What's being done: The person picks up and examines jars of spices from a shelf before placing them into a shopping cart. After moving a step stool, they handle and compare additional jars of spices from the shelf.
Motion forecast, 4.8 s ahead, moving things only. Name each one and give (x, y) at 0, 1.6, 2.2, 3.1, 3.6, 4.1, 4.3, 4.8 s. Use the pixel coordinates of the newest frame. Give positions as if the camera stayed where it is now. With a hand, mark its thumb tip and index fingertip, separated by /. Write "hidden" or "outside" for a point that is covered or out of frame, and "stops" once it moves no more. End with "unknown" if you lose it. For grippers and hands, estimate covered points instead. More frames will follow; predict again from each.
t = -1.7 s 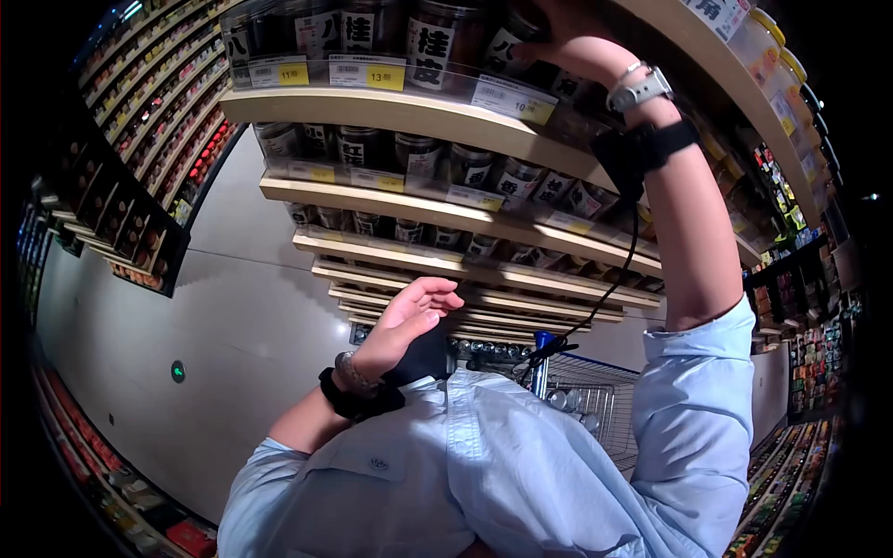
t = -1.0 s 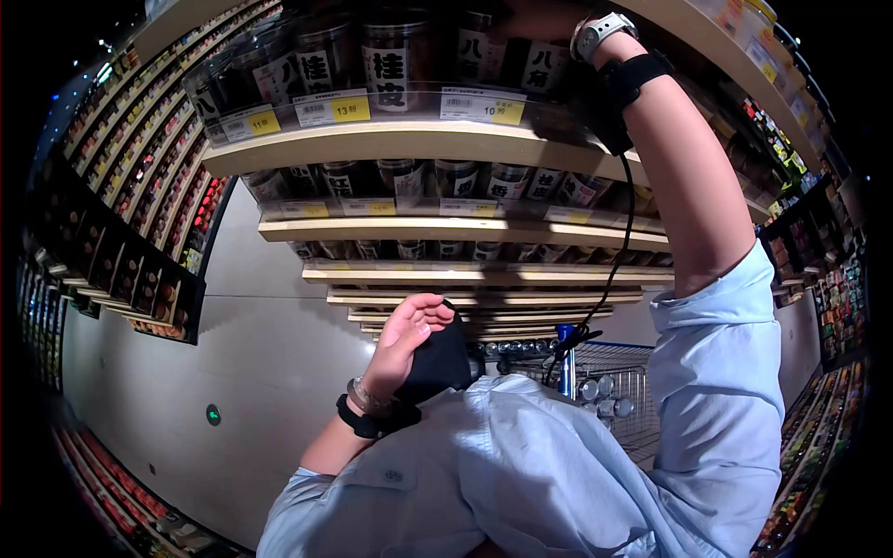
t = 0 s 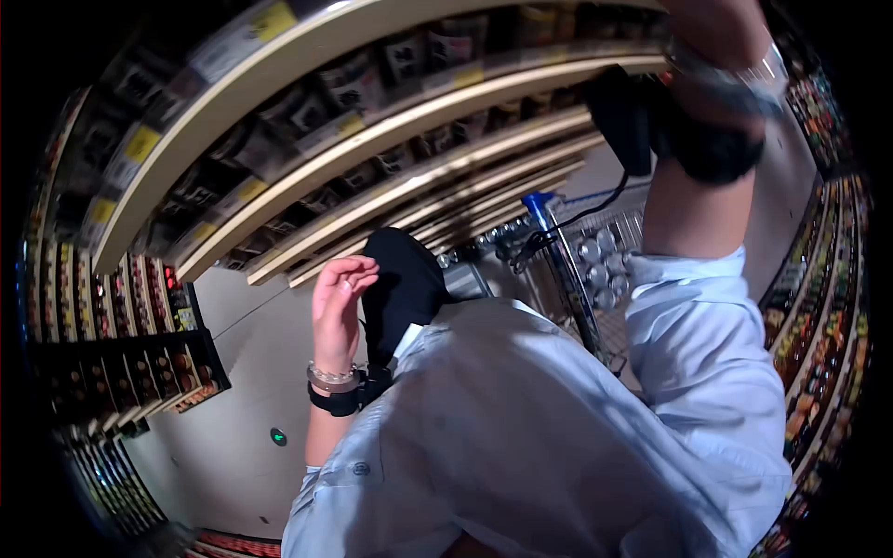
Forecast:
clear star anise jar with silver lid: hidden (500, 250) (470, 236) (379, 237) (239, 275) (260, 273) (262, 274) (309, 251)
clear star anise jar with silver lid: hidden hidden (590, 244) (636, 187) (590, 196) (564, 203) (542, 205) (532, 202)

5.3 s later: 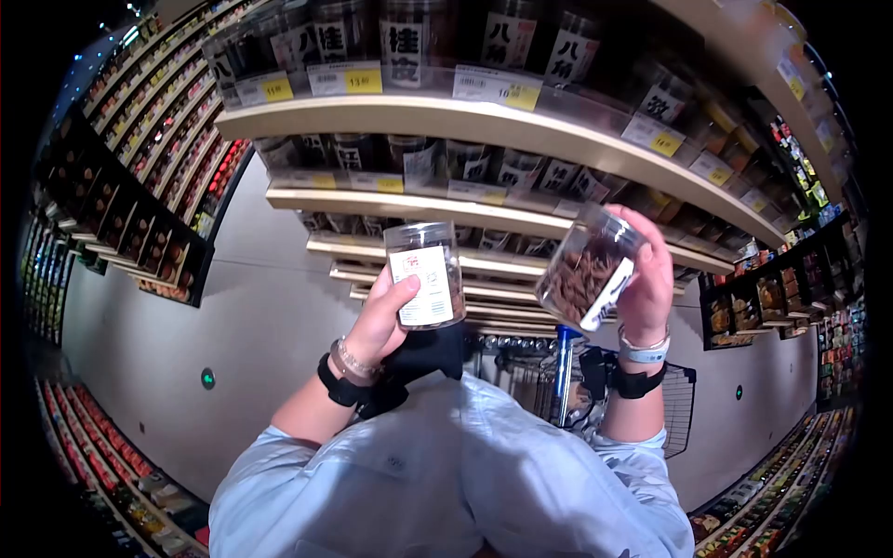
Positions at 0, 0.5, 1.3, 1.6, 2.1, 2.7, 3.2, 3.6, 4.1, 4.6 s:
clear star anise jar with silver lid: (424, 276) (401, 276) (398, 280) (404, 283) (363, 245) (381, 234) (419, 231) (483, 128) (530, 31) (514, 35)
clear star anise jar with silver lid: (590, 268) (627, 48) (577, 69) (579, 62) (564, 65) (556, 65) (556, 65) hidden hidden hidden
left hand: (412, 273)/(433, 250) (378, 267)/(405, 253) (379, 275)/(393, 252) (383, 274)/(398, 253) (378, 258)/(346, 200) (380, 240)/(381, 179) (432, 281)/(392, 185) (435, 264)/(383, 184) (400, 282)/(381, 236) (398, 287)/(387, 250)
right hand: (647, 243)/(624, 205) (617, 62)/(650, 33) (584, 56)/(593, 27) (581, 73)/(591, 34) (571, 45)/(582, 9) (391, 201)/(397, 138) (439, 247)/(415, 170) (509, 176)/(486, 57) (547, 57)/outside (528, 52)/outside

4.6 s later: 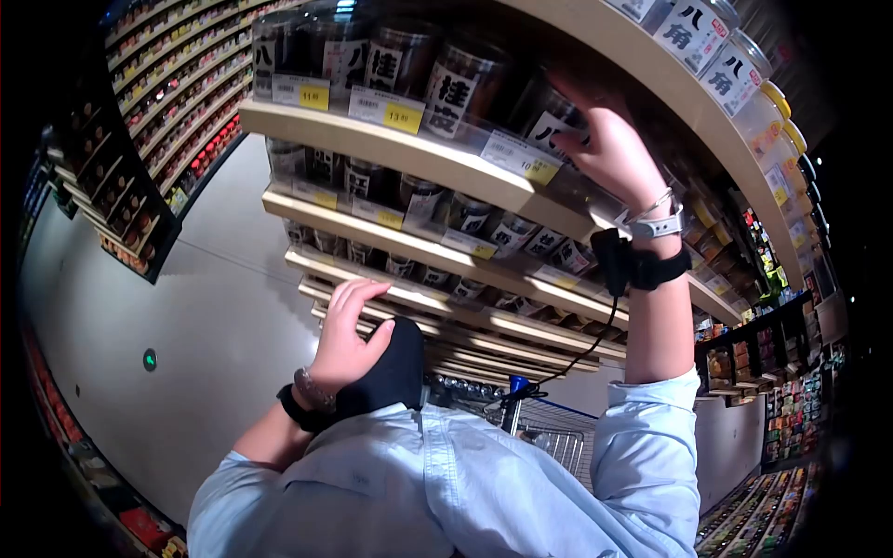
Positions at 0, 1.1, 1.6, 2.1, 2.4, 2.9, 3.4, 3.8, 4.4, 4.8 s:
clear star anise jar with silver lid: hidden hidden (526, 465) (520, 462) (541, 444) (488, 418) (475, 408) (488, 373) (481, 350) (440, 344)
clear star anise jar with silver lid: hidden hidden (531, 482) (531, 482) (531, 482) (531, 482) (503, 482) (589, 414) (533, 313) (513, 310)
left hand: (388, 321)/(384, 285) (442, 381)/(455, 356) (456, 417)/(470, 403) (442, 420)/(454, 408) (456, 420)/(469, 411) (478, 438)/(495, 402) (465, 425)/(483, 391) (478, 399)/(490, 352) (473, 385)/(484, 289) (389, 356)/(466, 295)
right hand: (559, 133)/(552, 73) (622, 416)/(628, 413) (537, 477)/(541, 477) (513, 462)/(526, 459) (532, 447)/(547, 445) (537, 439)/(546, 435) (513, 469)/(524, 490) (594, 426)/(608, 420) (548, 283)/(539, 278) (529, 316)/(535, 260)

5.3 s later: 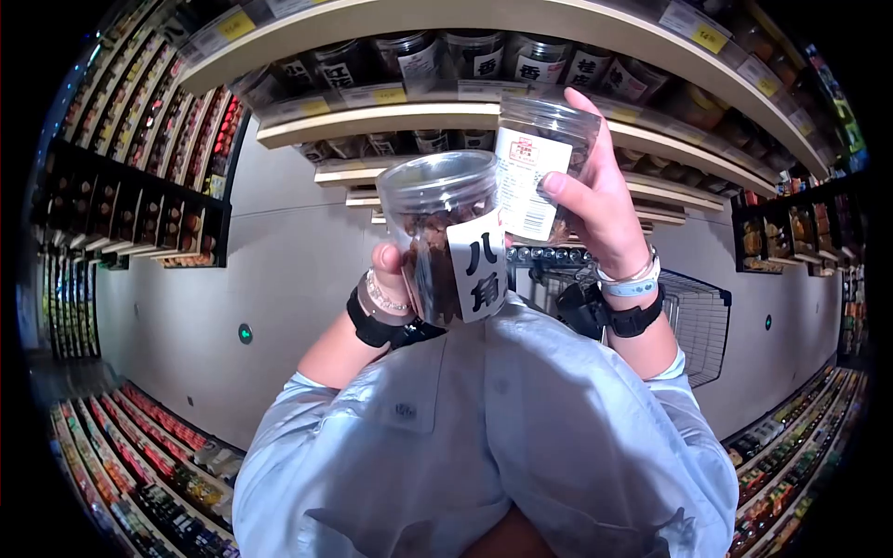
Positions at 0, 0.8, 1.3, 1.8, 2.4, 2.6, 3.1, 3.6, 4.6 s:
clear star anise jar with silver lid: (446, 240) (473, 199) (491, 205) (460, 211) (432, 214) (433, 212) (439, 212) (432, 214) (266, 140)
clear star anise jar with silver lid: (541, 167) (569, 255) (589, 231) (575, 162) outside outside outside outside outside
left hand: (371, 250)/(484, 184) (465, 206)/(441, 135) (459, 193)/(462, 137) (428, 199)/(472, 176) (408, 204)/(423, 163) (412, 204)/(423, 158) (421, 206)/(428, 157) (413, 209)/(425, 157) (301, 158)/(231, 85)
right hand: (543, 173)/(564, 95) (661, 243)/(546, 143) (653, 210)/(563, 138) (612, 168)/(585, 69) unknown

